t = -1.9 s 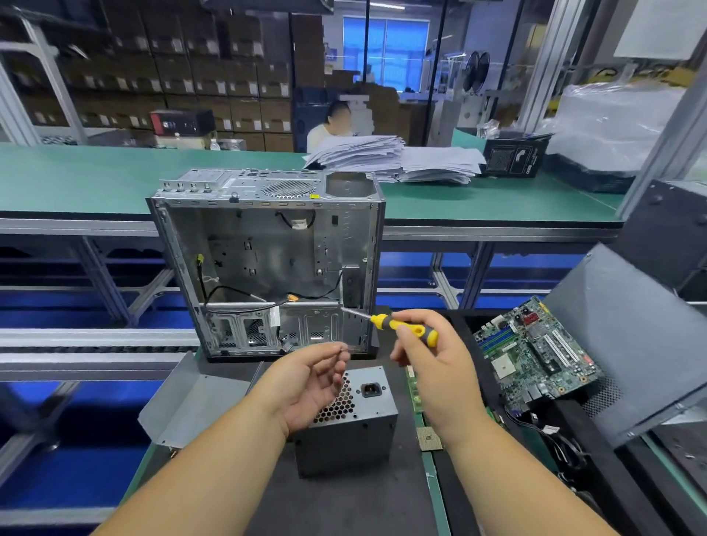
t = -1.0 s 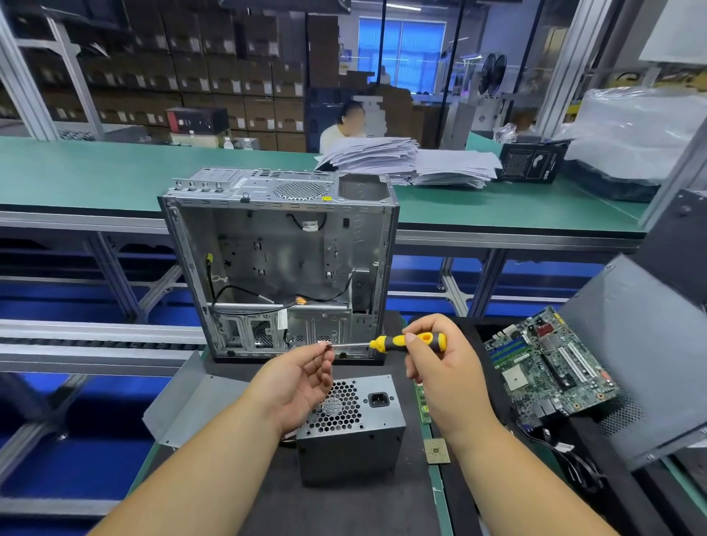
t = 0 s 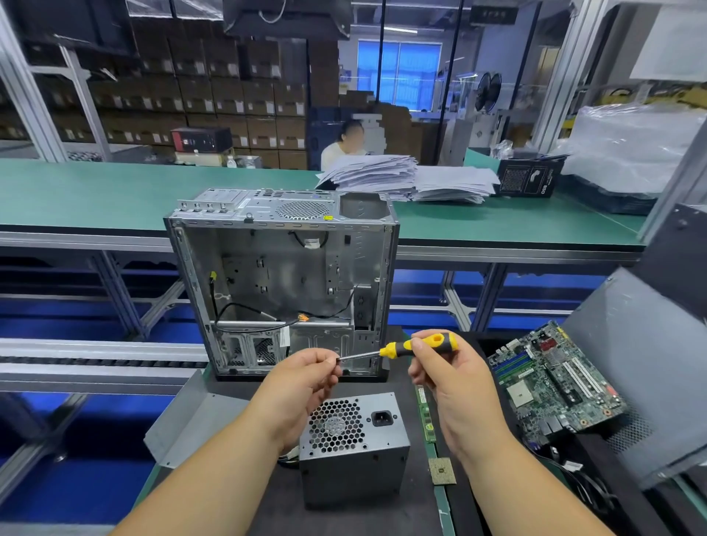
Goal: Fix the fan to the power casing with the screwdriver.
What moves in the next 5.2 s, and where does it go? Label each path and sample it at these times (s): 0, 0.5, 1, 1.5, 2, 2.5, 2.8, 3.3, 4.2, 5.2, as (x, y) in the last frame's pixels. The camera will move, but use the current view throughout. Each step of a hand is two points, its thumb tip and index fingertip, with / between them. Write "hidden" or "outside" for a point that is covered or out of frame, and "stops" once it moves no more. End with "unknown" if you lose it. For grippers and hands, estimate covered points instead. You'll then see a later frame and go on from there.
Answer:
yellow and black screwdriver: (400, 349) (404, 350) (407, 354) (409, 359) (425, 357) (423, 359) (420, 365) (422, 385) (403, 397) (372, 393)
gray power supply casing with fan: (353, 446) (353, 446) (353, 446) (353, 446) (353, 446) (354, 450) (356, 457) (357, 464) stops
small screw: (337, 359) (345, 365) (350, 369) (355, 374) (372, 369) (367, 375) (366, 383) (371, 413) (362, 427) (354, 433)
left hand: (334, 360)/(340, 361) (334, 364)/(347, 370) (340, 366)/(350, 375) (345, 373)/(354, 380) (342, 381)/(344, 391) (364, 423)/(354, 423) (365, 441)/(363, 432) (368, 450)/(365, 438) stops
right hand: (412, 344)/(410, 344) (421, 337)/(415, 341) (423, 340)/(415, 345) (426, 344)/(417, 351) (442, 344)/(437, 352) (437, 346)/(436, 356) (434, 351)/(432, 359) (429, 370)/(432, 382) (403, 386)/(406, 394) (367, 390)/(369, 380)

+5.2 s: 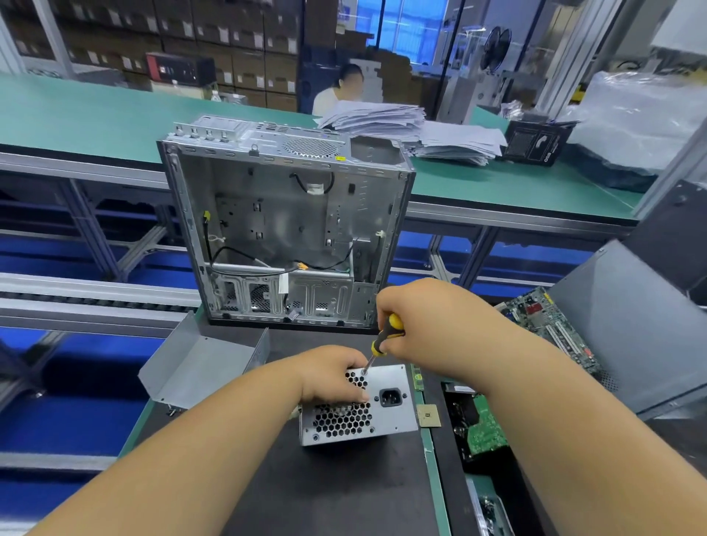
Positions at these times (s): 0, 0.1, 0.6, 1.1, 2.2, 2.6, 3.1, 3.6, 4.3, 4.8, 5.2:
right hand: (379, 334)/(382, 324) (370, 331)/(386, 322) (376, 330)/(378, 323) (362, 320)/(379, 317) (352, 327)/(380, 319) (404, 328)/(375, 330) (367, 320)/(376, 315) (368, 320)/(387, 312) (361, 319)/(377, 314) (365, 319)/(375, 312) (368, 287)/(412, 309)

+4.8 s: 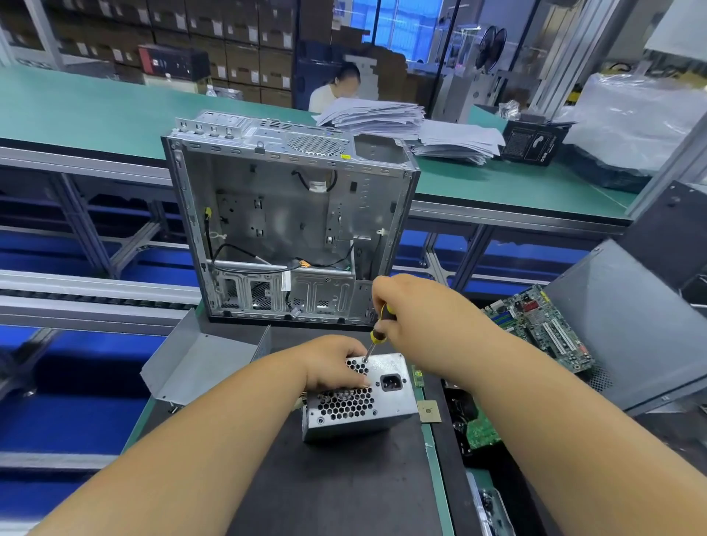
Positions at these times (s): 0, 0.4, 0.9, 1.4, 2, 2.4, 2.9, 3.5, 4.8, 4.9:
yellow and black screwdriver: (380, 330) (387, 332) (374, 333) (378, 329) (378, 326) (407, 298) (410, 304) (312, 317) (271, 341) (271, 341)
left hand: (370, 383)/(367, 373) (370, 383)/(371, 371) (371, 382)/(369, 366) (371, 382)/(369, 372) (371, 383)/(369, 372) (366, 348)/(371, 357) (360, 336)/(368, 335) (170, 381)/(180, 368) (172, 409)/(179, 406) (172, 410)/(179, 409)
right hand: (372, 317)/(383, 311) (376, 285)/(418, 307) (357, 302)/(384, 305) (371, 311)/(361, 311) (393, 315)/(365, 305) (416, 286)/(417, 282) (419, 296)/(423, 294) (333, 310)/(333, 309) (292, 333)/(293, 330) (293, 334)/(293, 333)

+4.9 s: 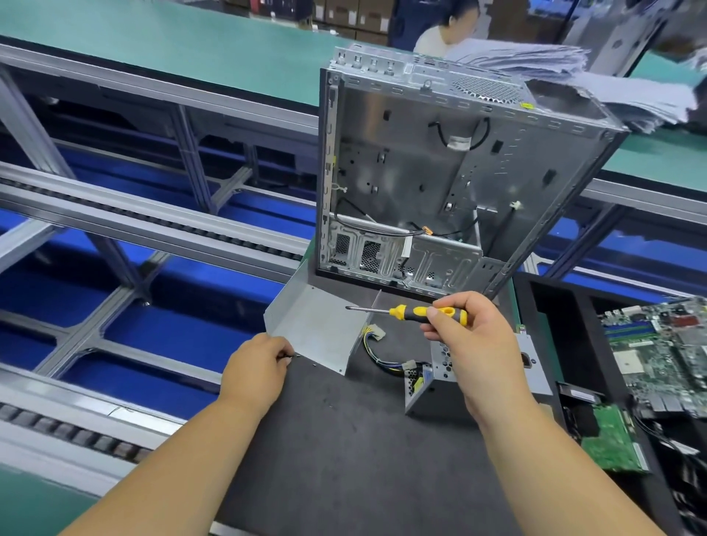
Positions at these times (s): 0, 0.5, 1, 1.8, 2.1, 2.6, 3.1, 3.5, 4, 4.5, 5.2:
yellow and black screwdriver: (408, 313) (407, 319) (421, 313) (553, 340) (601, 346) (616, 350) (599, 350) (588, 356) (584, 356) (583, 357) (602, 347)
small screw: hidden hidden (318, 326) (445, 332) (499, 346) (555, 378) (556, 389) (549, 398) (545, 397) (547, 400) (555, 384)
left hand: (285, 354)/(291, 354) (291, 351)/(292, 356) (315, 327)/(322, 322) (436, 335)/(448, 332) (487, 349)/(506, 348) (439, 357)/(432, 352) (435, 358)/(433, 360) (429, 362)/(429, 365) (426, 360)/(433, 356) (429, 359)/(432, 356) (432, 346)/(417, 321)
right hand: (431, 310)/(434, 309) (433, 316)/(435, 313) (448, 305)/(451, 303) (581, 329)/(589, 330) (630, 332)/(650, 325) (612, 331)/(645, 317) (592, 333)/(610, 314) (578, 336)/(597, 319) (576, 337)/(590, 318) (572, 339)/(586, 320) (593, 329)/(614, 312)

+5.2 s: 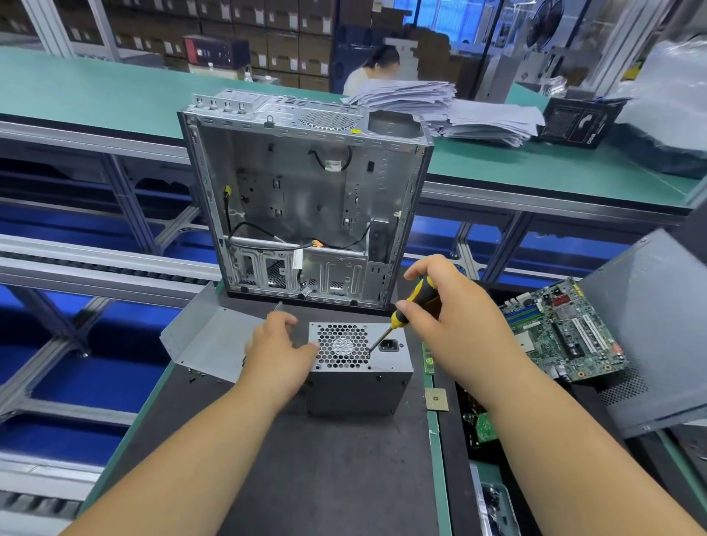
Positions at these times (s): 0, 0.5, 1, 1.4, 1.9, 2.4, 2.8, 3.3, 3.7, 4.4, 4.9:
yellow and black screwdriver: (403, 315) (415, 302) (410, 314) (401, 324) (379, 326) (378, 328) (380, 321) (379, 319) (382, 322) (381, 334) (387, 324)
left hand: (311, 343)/(299, 323) (365, 344)/(363, 342) (367, 350)/(364, 350) (373, 378)/(374, 353) (370, 372)/(367, 363) (374, 371)/(371, 365) (373, 368)/(370, 364) (373, 368)/(371, 363) (373, 367)/(370, 363) (370, 376)/(371, 362) (370, 375)/(372, 361)
right hand: (399, 302)/(405, 285) (415, 288)/(425, 270) (415, 307)/(406, 281) (402, 318)/(390, 290) (378, 316)/(361, 292) (363, 309)/(382, 302) (375, 296)/(364, 289) (376, 290)/(374, 290) (373, 278)/(401, 301) (366, 278)/(401, 309) (379, 293)/(415, 297)

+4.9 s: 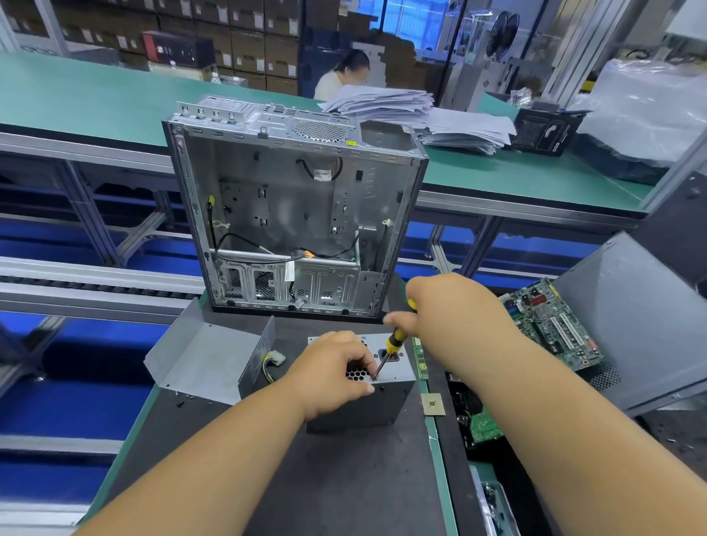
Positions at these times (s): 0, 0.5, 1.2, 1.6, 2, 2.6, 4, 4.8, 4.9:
yellow and black screwdriver: (397, 338) (386, 338) (387, 335) (383, 338) (383, 338) (403, 327) (274, 316) (364, 307) (381, 309)
small screw: hidden hidden hidden hidden hidden hidden hidden (298, 324) (313, 324)
left hand: (375, 388)/(376, 375) (375, 387)/(376, 374) (375, 387)/(377, 373) (374, 387)/(376, 375) (374, 388)/(376, 374) (343, 367)/(356, 348) (170, 400)/(175, 398) (294, 332)/(293, 328) (307, 331)/(309, 326)
right hand: (386, 307)/(424, 311) (375, 313)/(384, 309) (394, 316)/(370, 304) (399, 325)/(370, 312) (391, 320)/(363, 311) (409, 313)/(398, 276) (295, 308)/(290, 296) (386, 299)/(388, 289) (403, 303)/(404, 291)

